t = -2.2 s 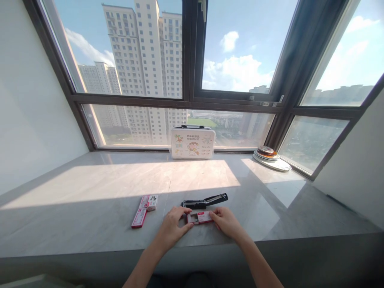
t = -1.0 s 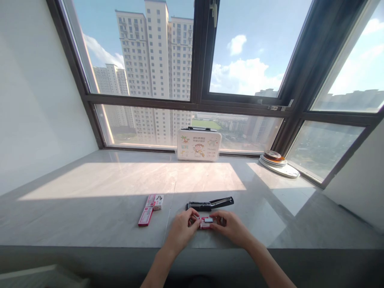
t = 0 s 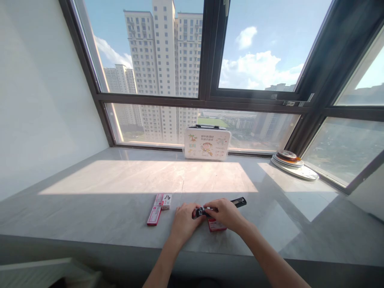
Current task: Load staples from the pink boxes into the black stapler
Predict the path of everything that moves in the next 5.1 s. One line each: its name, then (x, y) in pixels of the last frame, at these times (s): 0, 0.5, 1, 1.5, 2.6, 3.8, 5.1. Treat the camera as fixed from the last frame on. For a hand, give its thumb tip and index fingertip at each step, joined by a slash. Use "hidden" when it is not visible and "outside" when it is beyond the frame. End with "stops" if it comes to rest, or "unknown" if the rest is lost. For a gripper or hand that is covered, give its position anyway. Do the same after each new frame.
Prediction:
black stapler: (220, 208) (220, 210) (213, 211) (219, 210) (216, 216) stops
pink staple box: (217, 226) (217, 226) (217, 226) (217, 226) (207, 228) (215, 236) (215, 236)
pink staple box: (154, 215) (154, 215) (154, 215) (154, 215) (154, 215) (158, 224) (215, 231)
left hand: (205, 216)/(201, 211) (205, 217)/(202, 212) (206, 218)/(202, 214) (200, 221)/(206, 207) (220, 243)/(213, 218) (156, 235)/(160, 224) (157, 211)/(158, 203)
right hand: (208, 210)/(205, 207) (226, 214)/(226, 220) (217, 201)/(221, 200) (218, 210)/(221, 207) (219, 213)/(213, 213) (226, 213)/(221, 212) (219, 219)/(216, 213)

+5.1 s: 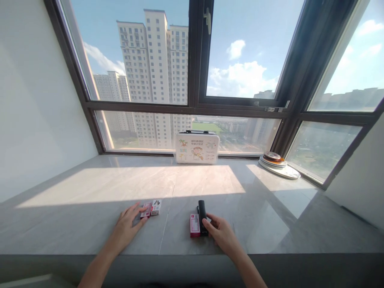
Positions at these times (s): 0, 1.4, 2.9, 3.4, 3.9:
black stapler: (202, 218) (203, 218) (250, 210) stops
pink staple box: (195, 234) (195, 234) (246, 223) stops
pink staple box: (194, 224) (194, 224) (245, 219) stops
pink staple box: (146, 210) (195, 222) (244, 213) stops
small white printed box: (156, 207) (162, 207) (237, 201) stops
left hand: (145, 216)/(146, 208) (162, 201)/(156, 213) (236, 206)/(233, 205) (192, 219)/(195, 210) unknown
right hand: (205, 219)/(203, 214) (201, 240)/(208, 213) (254, 229)/(253, 213) (238, 238)/(243, 246) (203, 221)/(205, 206)

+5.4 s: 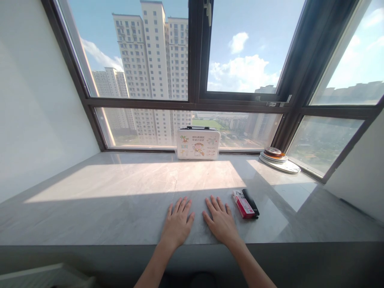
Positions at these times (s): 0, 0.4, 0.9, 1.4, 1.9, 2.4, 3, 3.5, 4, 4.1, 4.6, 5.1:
black stapler: (251, 203) (251, 203) (251, 203) (251, 203) (251, 203) (251, 203) (251, 203) (238, 202) (215, 205) (217, 207) (218, 208) (218, 211)
pink staple box: (245, 214) (245, 214) (245, 214) (245, 214) (245, 214) (245, 214) (245, 214) (231, 215) (192, 214) (190, 213) (192, 211) (192, 211)
pink staple box: (245, 211) (245, 211) (245, 211) (245, 211) (245, 211) (245, 211) (245, 211) (232, 212) (193, 210) (191, 210) (180, 194) (180, 194)
pink staple box: (245, 206) (245, 206) (245, 206) (245, 206) (245, 206) (245, 206) (245, 206) (232, 205) (194, 205) (192, 205) (170, 204) (175, 204)
small white printed box: (238, 195) (238, 195) (238, 195) (238, 195) (238, 195) (238, 195) (238, 195) (227, 195) (199, 194) stops

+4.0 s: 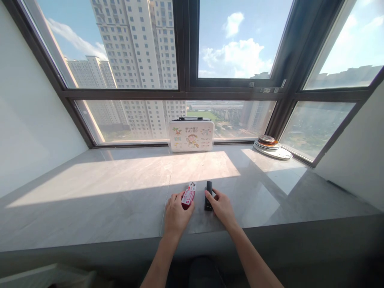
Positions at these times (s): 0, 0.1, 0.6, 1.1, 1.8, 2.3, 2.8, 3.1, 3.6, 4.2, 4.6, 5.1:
black stapler: (209, 196) (210, 197) (211, 198) (212, 202) (203, 199) (204, 198) (204, 198) (204, 198) (204, 198) (204, 198) (205, 199) (196, 199)
pink staple box: (187, 206) (184, 205) (187, 203) (187, 203) (197, 214) (191, 212) (196, 212) (198, 212) (187, 211) (197, 212) (197, 211) (201, 211)
pink staple box: (187, 202) (185, 202) (173, 187) stops
pink staple box: (188, 197) (186, 197) (163, 197) (169, 198) stops
left hand: (192, 202)/(187, 192) (189, 201)/(185, 195) (167, 200)/(163, 196) (177, 199)/(174, 191) (203, 221)/(202, 204) (190, 219)/(191, 204) (191, 220)/(190, 211) (188, 219)/(189, 210) (189, 219)/(190, 210) (185, 215)/(183, 213) (190, 208)/(191, 214) (193, 207)/(193, 208)
right hand: (208, 192)/(208, 191) (210, 193)/(210, 193) (211, 194)/(211, 194) (212, 198)/(212, 197) (207, 199)/(202, 192) (227, 185)/(221, 184) (202, 207)/(204, 213) (206, 201)/(205, 201) (185, 196)/(186, 198) (207, 204)/(209, 210) (206, 204)/(214, 216) (196, 192)/(202, 192)

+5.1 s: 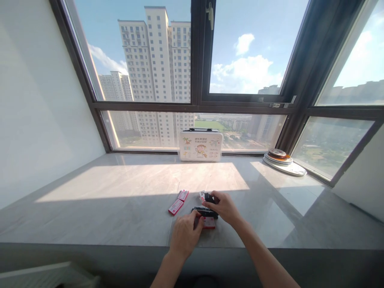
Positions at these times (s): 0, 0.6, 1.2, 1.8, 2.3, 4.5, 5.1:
black stapler: (208, 210) (213, 209) (218, 209) (210, 203) (178, 209) (167, 212) (167, 212)
pink staple box: (209, 223) (205, 220) hidden hidden hidden hidden (157, 221)
pink staple box: (183, 195) (183, 195) (186, 196) (193, 196) (166, 201) (155, 202) (154, 204)
small white printed box: (203, 197) (203, 197) (203, 197) (202, 196) (173, 201) (162, 204) (162, 204)
left hand: (202, 218)/(202, 219) (208, 225)/(206, 223) (188, 208)/(187, 195) (204, 206)/(202, 194) (170, 212)/(173, 200) (158, 216)/(161, 203) (197, 213)/(194, 201)
right hand: (205, 203)/(211, 204) (211, 208)/(214, 207) (217, 207)/(219, 207) (207, 196)/(209, 204) (177, 208)/(175, 209) (218, 261)/(209, 260) (212, 215)/(212, 201)

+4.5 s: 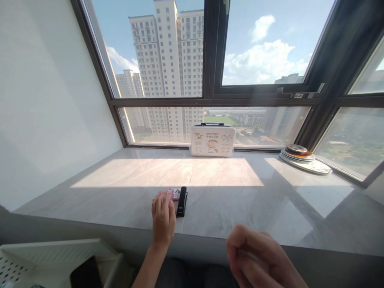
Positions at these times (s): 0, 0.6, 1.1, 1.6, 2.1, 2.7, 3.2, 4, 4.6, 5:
left hand: (174, 204)/(176, 193) (210, 205)/(206, 193) (210, 205)/(206, 194) (209, 206)/(206, 194) (210, 205)/(205, 194) (210, 205)/(206, 194) (211, 208)/(207, 195) (212, 202)/(208, 191) (212, 201)/(209, 190) (211, 207)/(209, 195)
right hand: (236, 248)/(226, 246) (224, 207)/(225, 194) stops

